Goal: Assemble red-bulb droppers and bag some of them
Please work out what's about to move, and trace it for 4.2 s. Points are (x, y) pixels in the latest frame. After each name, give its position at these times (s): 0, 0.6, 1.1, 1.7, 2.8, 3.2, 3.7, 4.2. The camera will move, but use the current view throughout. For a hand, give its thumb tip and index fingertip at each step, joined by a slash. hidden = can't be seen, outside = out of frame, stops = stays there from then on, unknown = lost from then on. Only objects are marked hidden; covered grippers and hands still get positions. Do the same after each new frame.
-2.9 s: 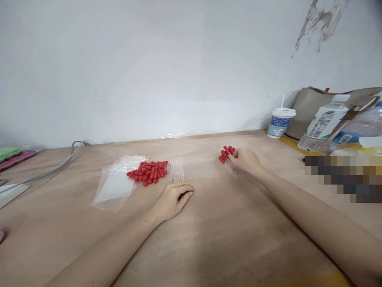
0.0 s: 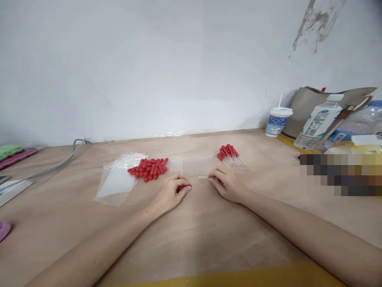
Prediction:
clear glass dropper tube: (207, 178) (202, 182) (202, 184) (202, 185) (201, 186) (204, 179) (232, 154) hidden
red rubber bulb: (184, 187) (189, 182) (190, 186) (189, 186) (188, 187) (191, 176) (225, 144) hidden
left hand: (191, 187)/(192, 188) (193, 184)/(194, 183) (194, 188)/(197, 188) (194, 187)/(196, 186) (194, 189)/(195, 186) (188, 186)/(188, 174) (188, 190)/(192, 185) (188, 190)/(193, 184)
right hand: (211, 179)/(209, 180) (209, 184)/(204, 184) (208, 184)/(202, 186) (211, 184)/(206, 184) (201, 185)/(207, 193) (209, 180)/(207, 185) (231, 153)/(234, 156) (230, 155)/(236, 163)

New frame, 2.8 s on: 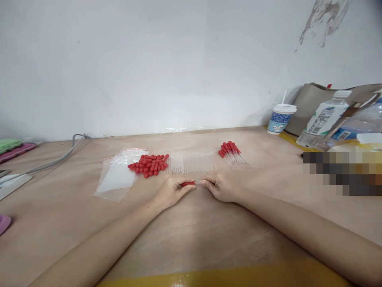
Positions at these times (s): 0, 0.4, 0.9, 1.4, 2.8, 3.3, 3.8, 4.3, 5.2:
clear glass dropper tube: (201, 183) (204, 176) (233, 151) hidden hidden hidden hidden hidden hidden
red rubber bulb: (189, 183) (192, 173) (227, 141) hidden hidden hidden hidden hidden hidden
clear glass dropper tube: hidden hidden hidden hidden (211, 156) (206, 171) (206, 173) (204, 174) (202, 181)
red rubber bulb: hidden hidden hidden hidden hidden hidden (168, 155) (184, 178) (191, 182)
left hand: (194, 186)/(196, 183) (188, 183)/(188, 170) (188, 186)/(193, 181) (188, 186)/(193, 181) (188, 183)/(190, 182) (169, 153)/(166, 153) (174, 155)/(173, 154) (188, 179)/(186, 177) (193, 183)/(196, 184)
right hand: (202, 181)/(207, 190) (209, 177)/(208, 182) (232, 150)/(235, 153) (231, 152)/(237, 160) (215, 160)/(215, 161) (213, 175)/(207, 168) (213, 175)/(207, 175) (211, 176)/(208, 176) (207, 182)/(204, 184)

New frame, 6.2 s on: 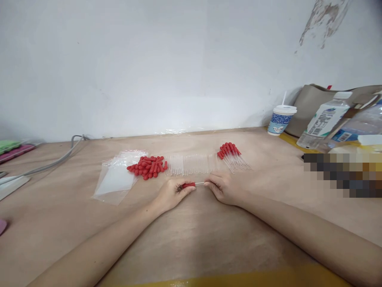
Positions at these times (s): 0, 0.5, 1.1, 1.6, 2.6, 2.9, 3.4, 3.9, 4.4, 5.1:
clear glass dropper tube: (202, 184) (201, 186) (225, 156) hidden hidden hidden hidden hidden hidden hidden
red rubber bulb: (189, 185) (188, 187) (219, 145) hidden hidden hidden hidden hidden hidden hidden
clear glass dropper tube: hidden hidden hidden hidden hidden (204, 164) (201, 175) (203, 176) (201, 179) (201, 184)
red rubber bulb: hidden hidden hidden hidden hidden hidden hidden (182, 186) (188, 180) (188, 186)
left hand: (194, 187)/(196, 186) (194, 189)/(196, 187) (189, 187)/(194, 186) (189, 187)/(195, 185) (190, 187)/(196, 185) (175, 171)/(173, 172) (167, 164)/(163, 165) (186, 188)/(187, 184) (190, 182)/(192, 182) (194, 188)/(194, 185)
right hand: (206, 183)/(206, 187) (203, 184)/(206, 191) (224, 158)/(225, 163) (226, 159)/(230, 166) unknown

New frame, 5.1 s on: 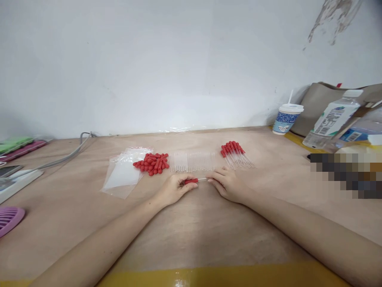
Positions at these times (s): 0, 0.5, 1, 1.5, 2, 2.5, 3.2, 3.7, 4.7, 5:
clear glass dropper tube: (205, 180) (205, 181) (203, 182) (211, 173) hidden hidden hidden hidden hidden hidden
red rubber bulb: (192, 182) (192, 182) (192, 183) (199, 168) hidden hidden hidden hidden hidden hidden
left hand: (197, 184)/(198, 182) (198, 185)/(200, 185) (197, 186)/(199, 183) (190, 182)/(191, 173) (191, 184)/(197, 182) (191, 184)/(197, 182) (187, 179)/(189, 180) (169, 165)/(169, 166) (193, 186)/(193, 183) (192, 181)/(194, 180)
right hand: (211, 180)/(207, 180) (210, 180)/(208, 184) (205, 181)/(208, 189) (215, 172)/(215, 178) (227, 152)/(233, 159) (215, 159)/(218, 162) (214, 182)/(211, 183) (210, 181)/(212, 182) (214, 176)/(212, 178) (211, 180)/(207, 180)

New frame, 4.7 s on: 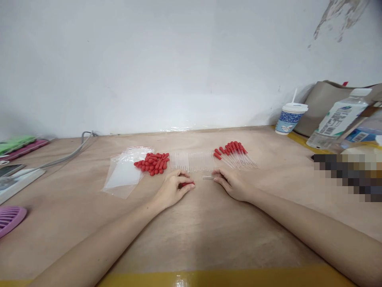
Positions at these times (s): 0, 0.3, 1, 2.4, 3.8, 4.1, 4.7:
clear glass dropper tube: (210, 178) (207, 177) (205, 182) (203, 177) (205, 180) (205, 181) (204, 185)
right hand: (216, 177)/(214, 178) (213, 181)/(209, 180) (209, 182)/(207, 187) (207, 177)/(206, 182) (209, 182)/(206, 182) (211, 182)/(209, 184) (205, 184)/(207, 191)

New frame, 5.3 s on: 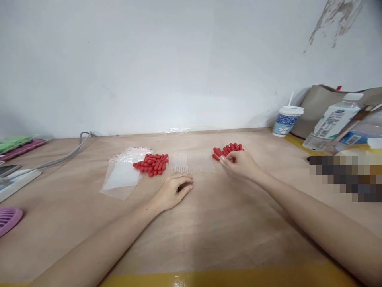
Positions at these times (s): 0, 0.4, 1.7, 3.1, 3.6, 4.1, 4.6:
red rubber bulb: hidden hidden hidden (164, 148) (187, 178) (188, 174) (192, 183)
left hand: (191, 185)/(196, 183) (192, 185)/(196, 185) (192, 185)/(196, 185) (164, 149)/(165, 150) (191, 180)/(193, 179) (192, 177)/(192, 180) (195, 185)/(196, 187)
right hand: (225, 160)/(227, 167) (224, 155)/(231, 160) (214, 159)/(216, 161) (208, 180)/(202, 180) (208, 178)/(203, 177) (204, 183)/(198, 179) (206, 182)/(201, 183)

